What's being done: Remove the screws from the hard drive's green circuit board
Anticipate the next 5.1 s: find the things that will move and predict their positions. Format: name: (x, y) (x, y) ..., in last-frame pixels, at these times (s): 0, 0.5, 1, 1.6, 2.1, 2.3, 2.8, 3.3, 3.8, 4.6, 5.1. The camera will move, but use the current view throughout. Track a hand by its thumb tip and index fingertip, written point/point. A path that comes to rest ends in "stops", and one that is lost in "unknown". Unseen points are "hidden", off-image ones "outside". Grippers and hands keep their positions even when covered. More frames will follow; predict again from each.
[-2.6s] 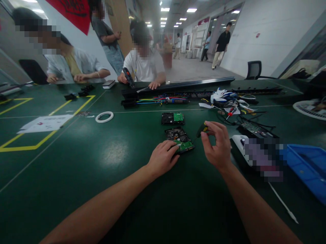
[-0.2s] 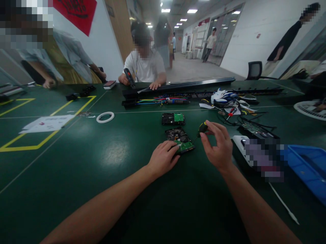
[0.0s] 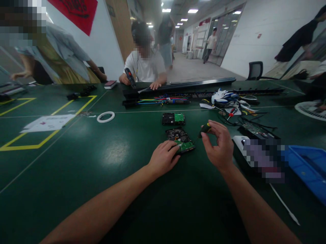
black and yellow screwdriver: (205, 129) (205, 129) (204, 129) (204, 129) (204, 129) (205, 129) (206, 130) (204, 130) (205, 130) (237, 123) (250, 131)
right hand: (203, 135)/(208, 122) (203, 135)/(209, 123) (203, 135)/(209, 123) (204, 135)/(207, 121) (204, 134)/(208, 121) (203, 135)/(209, 121) (203, 135)/(209, 122) (203, 135)/(208, 122) (203, 134)/(208, 121) (227, 126)/(244, 116) (241, 132)/(255, 126)

